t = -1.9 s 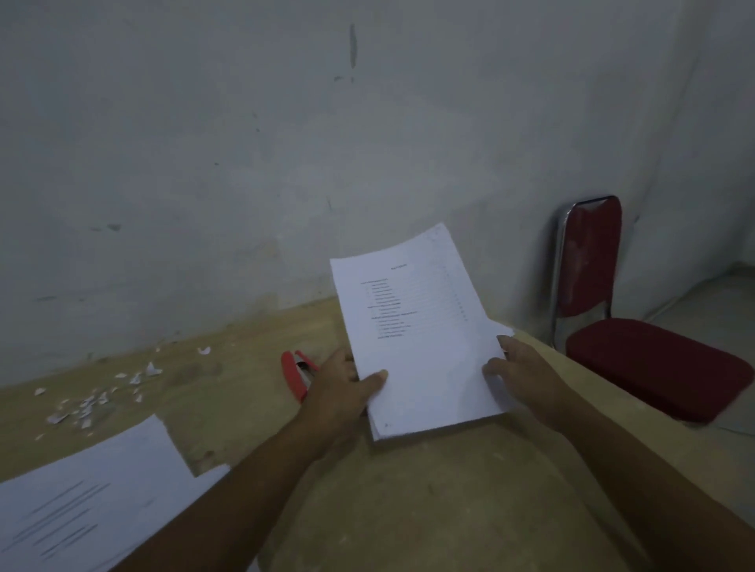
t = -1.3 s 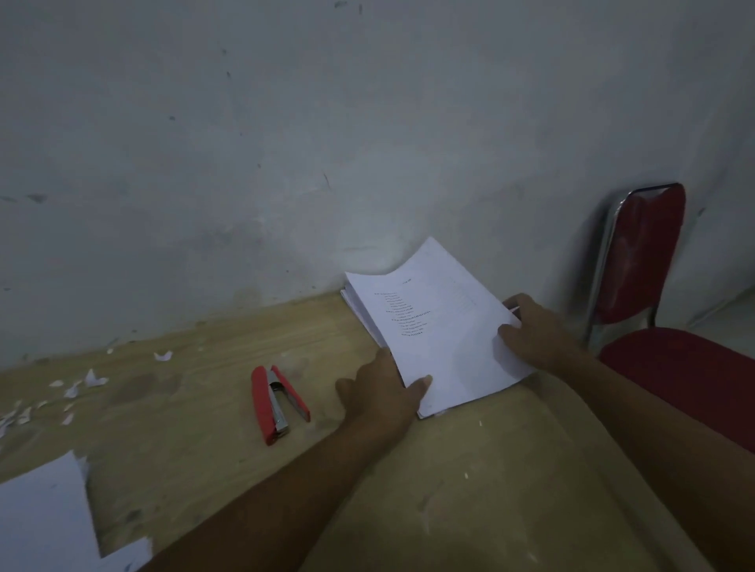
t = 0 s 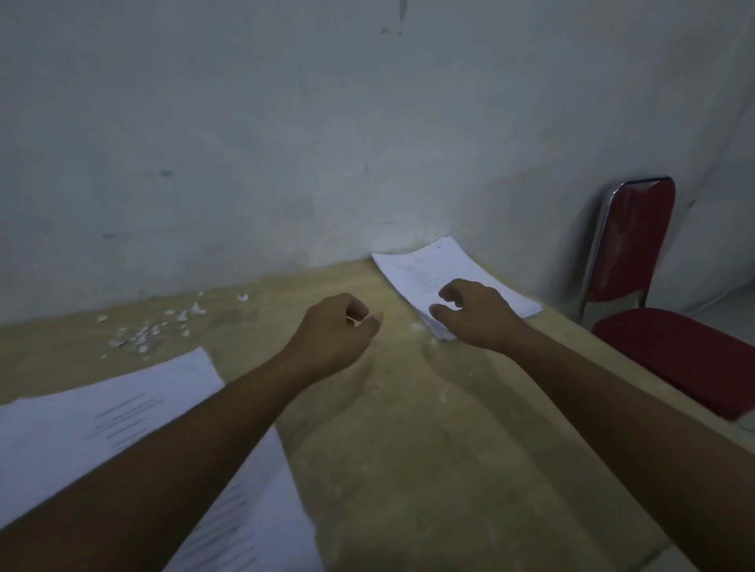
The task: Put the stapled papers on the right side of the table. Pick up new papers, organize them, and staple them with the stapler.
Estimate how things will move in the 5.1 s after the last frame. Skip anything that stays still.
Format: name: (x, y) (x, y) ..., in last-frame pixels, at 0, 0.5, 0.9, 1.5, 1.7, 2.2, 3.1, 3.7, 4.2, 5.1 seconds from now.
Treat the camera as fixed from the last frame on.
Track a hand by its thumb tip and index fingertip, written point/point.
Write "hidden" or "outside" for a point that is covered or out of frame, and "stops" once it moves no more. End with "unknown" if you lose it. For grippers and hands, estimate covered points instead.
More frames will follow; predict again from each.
papers with dense text page: (230, 519) (230, 519) (231, 567) (187, 499) (168, 449) (135, 332) (246, 405) (288, 480) (301, 498) (305, 497)
red stapler: (325, 330) (325, 330) (325, 330) (325, 330) (325, 330) (325, 330) (325, 330) (325, 330) (314, 322) (251, 327)
left hand: (381, 312)/(368, 321) (152, 466)/(148, 420) (125, 490)/(115, 431) (43, 437)/outside outside/(30, 388) outside outside/(16, 368) (138, 407)/(153, 427) (168, 428)/(163, 453) (161, 412)/(178, 440)
right hand: (431, 303)/(440, 293) (226, 444)/(254, 407) (200, 458)/(234, 401) (178, 360)/(201, 353) (176, 309)/(189, 297) (178, 320)/(174, 290) (267, 397)/(259, 364) (279, 421)/(273, 412) (295, 320)/(324, 312) (255, 293)/(236, 323)

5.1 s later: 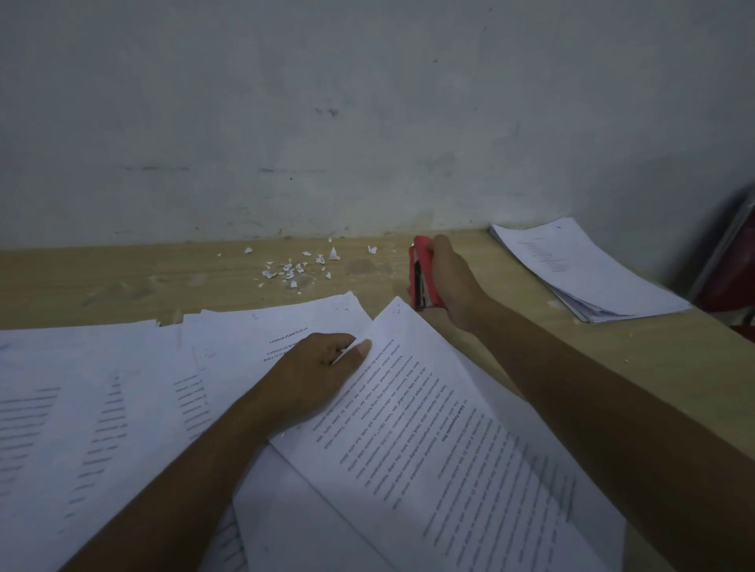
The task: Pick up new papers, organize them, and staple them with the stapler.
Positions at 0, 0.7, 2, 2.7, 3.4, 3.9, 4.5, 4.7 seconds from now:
papers with dense text page: (446, 442) (442, 444) (441, 444) (443, 441) (465, 386) (543, 253) (606, 273) (611, 266)
red stapler: (421, 274) (380, 279) (455, 275) (436, 287) hidden hidden (443, 289) (443, 289)
left hand: (368, 337)/(370, 366) (370, 339)/(346, 358) (370, 344)/(363, 375) (388, 381)/(381, 363) (369, 314)/(364, 272) (476, 264)/(477, 252) (573, 300)/(554, 276) (586, 290)/(577, 269)
right hand: (432, 241)/(412, 267) (382, 243)/(369, 287) (446, 276)/(465, 289) (440, 280)/(440, 306) (524, 338)/(505, 311) (622, 251)/(599, 237) (667, 313)/(656, 303) (668, 300)/(669, 285)

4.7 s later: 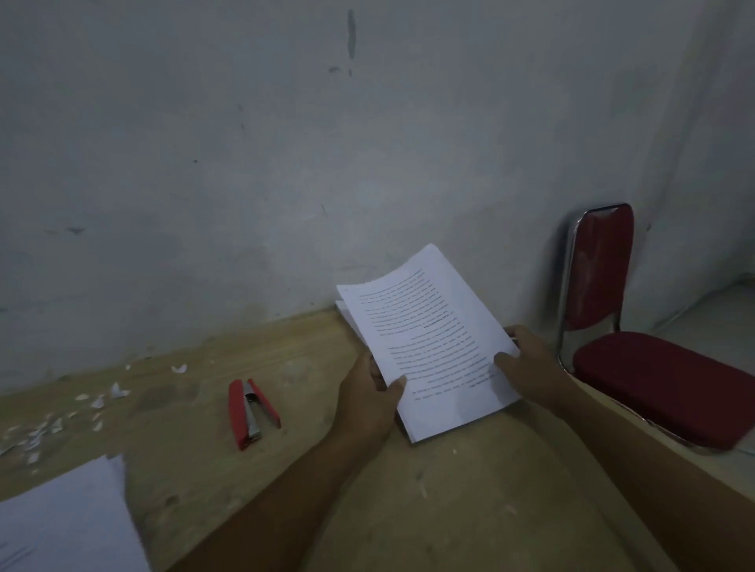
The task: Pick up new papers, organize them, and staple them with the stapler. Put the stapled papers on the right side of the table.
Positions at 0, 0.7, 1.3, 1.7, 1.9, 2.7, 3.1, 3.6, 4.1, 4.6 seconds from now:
papers with signed title page: (65, 531) (65, 531) (65, 531) (65, 531) (65, 531) (65, 531) (189, 546) (177, 476) (195, 345) (209, 364)
left hand: (402, 374)/(392, 350) (401, 353)/(378, 341) (395, 354)/(381, 350) (346, 400)/(343, 394) (275, 446)/(272, 442) outside outside outside outside outside
right hand: (494, 359)/(495, 340) (476, 341)/(483, 330) (498, 325)/(505, 326) (455, 371)/(454, 362) (365, 409)/(365, 402) outside/(130, 533) (81, 555)/(97, 533) (29, 511)/(89, 461) (120, 380)/(103, 351) (179, 433)/(170, 412)

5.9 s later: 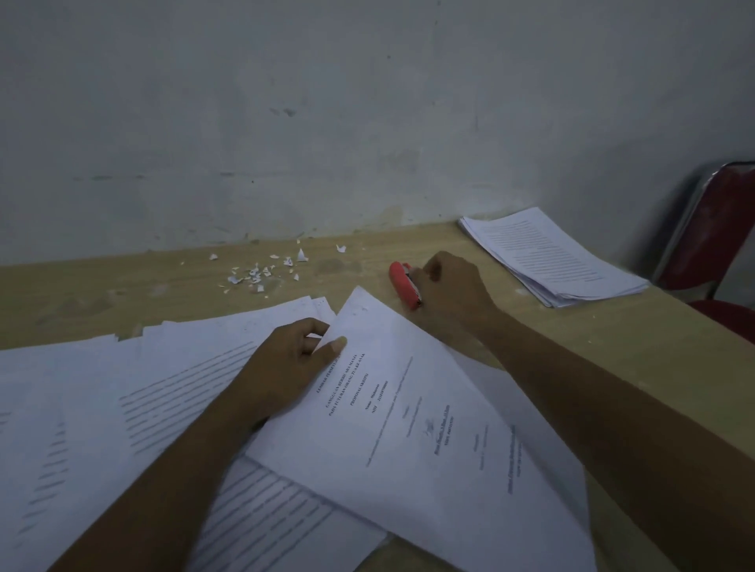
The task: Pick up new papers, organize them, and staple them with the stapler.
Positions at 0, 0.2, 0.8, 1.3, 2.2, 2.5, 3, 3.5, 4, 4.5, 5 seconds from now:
papers with signed title page: (419, 425) (413, 423) (413, 432) (413, 436) (413, 437) (415, 437) (418, 442) (417, 445) (421, 442) (416, 444) (413, 443)
red stapler: (406, 284) (399, 272) (394, 268) (350, 283) (377, 269) (412, 289) (424, 329) (425, 329) (417, 310) (391, 342) (385, 344)
left hand: (346, 334)/(342, 343) (344, 335)/(343, 347) (345, 338)/(351, 350) (347, 340)/(340, 366) (346, 344)/(354, 342) (346, 344)/(352, 329) (357, 348)/(365, 352) (353, 345)/(358, 346) (342, 326)/(348, 345) (342, 325)/(353, 344) (343, 322)/(354, 344)
right hand: (412, 266)/(425, 280) (379, 268)/(414, 268) (396, 240)/(393, 271) (358, 246)/(337, 286) (353, 235)/(352, 263) (390, 297)/(394, 293) (387, 346)/(392, 343) (400, 359)/(398, 339) (401, 329)/(399, 295) (385, 351)/(390, 340) (380, 353)/(383, 343)

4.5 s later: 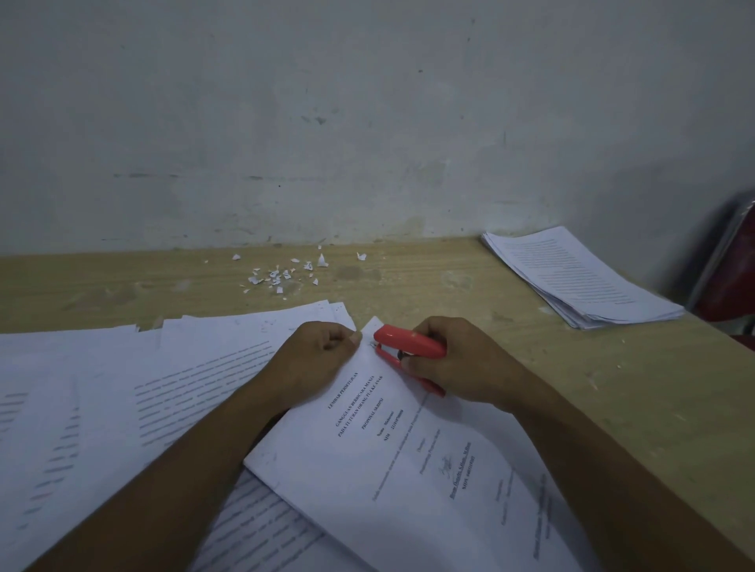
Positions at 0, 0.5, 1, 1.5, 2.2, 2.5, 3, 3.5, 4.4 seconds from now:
papers with signed title page: (431, 460) (427, 458) (424, 455) (423, 449) stops
red stapler: (409, 350) (403, 352) (392, 349) (385, 348) (390, 350) (389, 352) (391, 353) (394, 358) (389, 349)
left hand: (359, 330)/(369, 350) (361, 326)/(371, 350) (356, 324)/(364, 350) (355, 325)/(361, 352) (361, 328)/(364, 347) (358, 332)/(363, 351) (357, 335)/(359, 351) (356, 334)/(362, 349) (355, 310)/(366, 343)
right hand: (403, 360)/(408, 348) (397, 361)/(401, 351) (380, 352)/(392, 349) (372, 350)/(386, 347) (374, 344)/(391, 346) (374, 346)/(389, 354) (379, 345)/(384, 379) (381, 345)/(376, 356) (371, 366)/(383, 337)

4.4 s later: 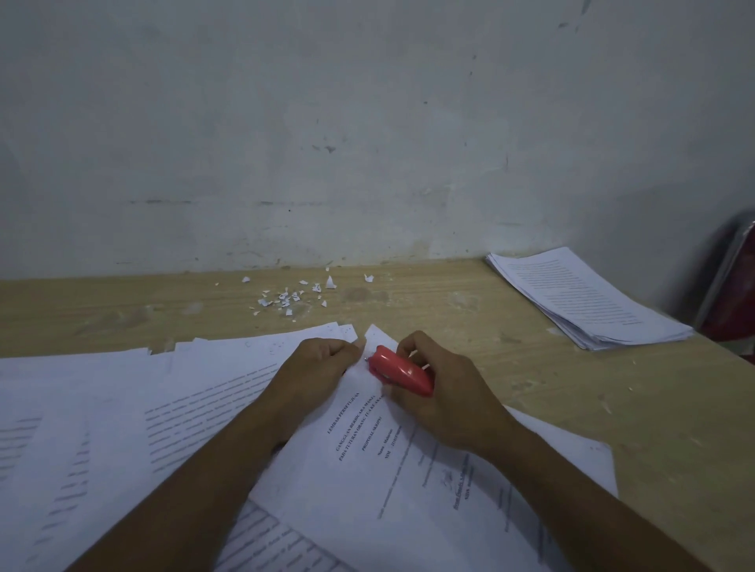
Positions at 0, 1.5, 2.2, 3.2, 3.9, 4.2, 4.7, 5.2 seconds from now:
papers with signed title page: (434, 474) (434, 479) (431, 442) (413, 456) (427, 480) (425, 478) (431, 472) (434, 473)
red stapler: (400, 372) (449, 341) (469, 332) (453, 337) (416, 304) (395, 311) (404, 312) (428, 311)
left hand: (366, 333)/(377, 365) (372, 356)/(348, 383) (370, 301)/(377, 314) (396, 319)/(389, 327) (393, 350)/(390, 369) (389, 353)/(386, 372) (391, 353)/(391, 366) (397, 354)/(399, 363)
right hand: (382, 389)/(394, 360) (437, 353)/(447, 330) (456, 365)/(442, 356) (446, 335)/(462, 323) (423, 275)/(407, 318) (403, 280)/(390, 329) (415, 278)/(401, 320) (421, 312)/(437, 321)

